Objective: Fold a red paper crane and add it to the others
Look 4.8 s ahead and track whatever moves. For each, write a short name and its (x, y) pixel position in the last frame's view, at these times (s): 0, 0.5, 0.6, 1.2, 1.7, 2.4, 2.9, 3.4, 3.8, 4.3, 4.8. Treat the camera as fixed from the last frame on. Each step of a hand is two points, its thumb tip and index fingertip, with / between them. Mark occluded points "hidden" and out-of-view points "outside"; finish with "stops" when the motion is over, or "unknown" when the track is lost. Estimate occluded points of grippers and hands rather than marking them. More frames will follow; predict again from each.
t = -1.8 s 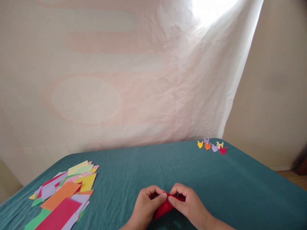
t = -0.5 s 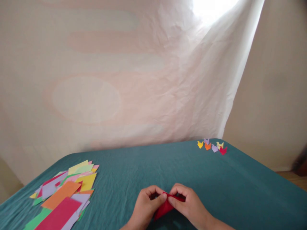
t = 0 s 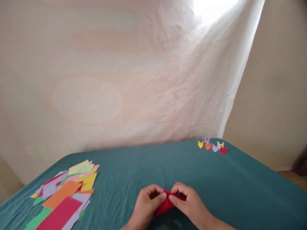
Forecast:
red origami paper: (167, 203) (167, 203) (167, 202) (167, 202) (167, 202) (167, 203) (167, 202) (167, 203) (169, 207) (169, 208) (167, 210)

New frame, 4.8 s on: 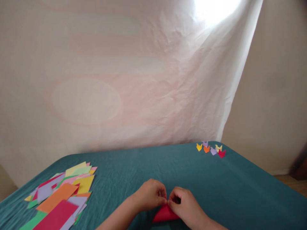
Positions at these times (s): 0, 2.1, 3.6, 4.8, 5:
red origami paper: (166, 214) (165, 214) (168, 216) (170, 213) (172, 216)
left hand: (164, 202)/(167, 203) (165, 206)/(167, 203) (158, 229)/(169, 211) (157, 206)/(166, 210) (159, 205)/(167, 211)
right hand: (173, 203)/(171, 206) (158, 229)/(155, 221) (189, 223)/(185, 227) (173, 194)/(169, 184) (171, 200)/(169, 196)

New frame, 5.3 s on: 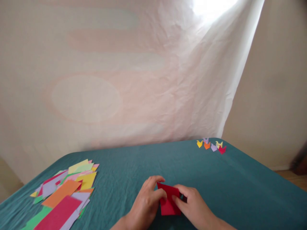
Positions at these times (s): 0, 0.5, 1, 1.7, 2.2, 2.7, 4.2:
red origami paper: (169, 199) (169, 191) (164, 199) (167, 193) (169, 192) stops
left hand: (160, 196)/(166, 201) (163, 186)/(160, 173) (166, 194)/(166, 187) (173, 203)/(174, 191) (168, 192)/(169, 196) stops
right hand: (174, 196)/(170, 197) (175, 191)/(172, 177) (183, 195)/(167, 194) (175, 195)/(176, 198) (174, 191)/(177, 200) (174, 190)/(178, 201) (174, 189)/(179, 201)

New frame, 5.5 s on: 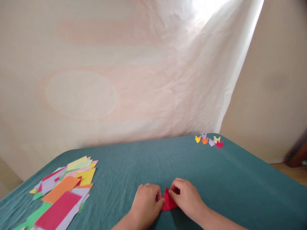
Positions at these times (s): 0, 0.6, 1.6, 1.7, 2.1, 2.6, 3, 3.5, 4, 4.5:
red origami paper: (168, 201) (170, 202) (170, 202) (171, 202) (171, 203) (171, 198) (172, 200) (175, 195) (173, 189) (169, 190)
left hand: (161, 199)/(161, 202) (164, 200)/(169, 200) (166, 212)/(169, 198) (166, 212)/(169, 199) (155, 213)/(169, 199) (161, 202)/(165, 190) (165, 206)/(166, 201) (162, 196)/(167, 198) (163, 197)/(168, 192) (162, 196)/(168, 191)
right hand: (173, 191)/(173, 196) (178, 191)/(173, 195) (182, 212)/(183, 217) (186, 212)/(188, 217) (189, 208)/(190, 216) (183, 186)/(176, 190) (174, 192)/(176, 198) (175, 188)/(169, 180) (178, 183)/(173, 184) (179, 191)/(170, 192)

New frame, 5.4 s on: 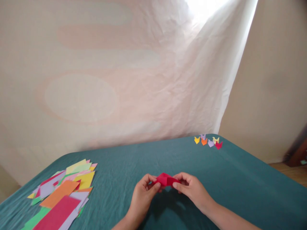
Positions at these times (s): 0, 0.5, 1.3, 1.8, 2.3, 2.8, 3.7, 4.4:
red origami paper: (165, 180) (168, 186) (165, 183) (168, 193) (172, 195) (166, 188) (163, 179) (166, 185)
left hand: (161, 183)/(157, 185) (166, 194)/(166, 185) (160, 189)/(160, 189) (157, 193)/(161, 194) (164, 199)/(168, 199) (156, 191)/(159, 191) (159, 186)/(159, 189) (162, 190)/(165, 189)
right hand: (173, 183)/(174, 183) (171, 194)/(176, 196) (174, 189)/(177, 194) (174, 185)/(170, 185) (176, 184)/(176, 188) (173, 197)/(170, 193) (174, 186)/(173, 187) (171, 197)/(169, 189)

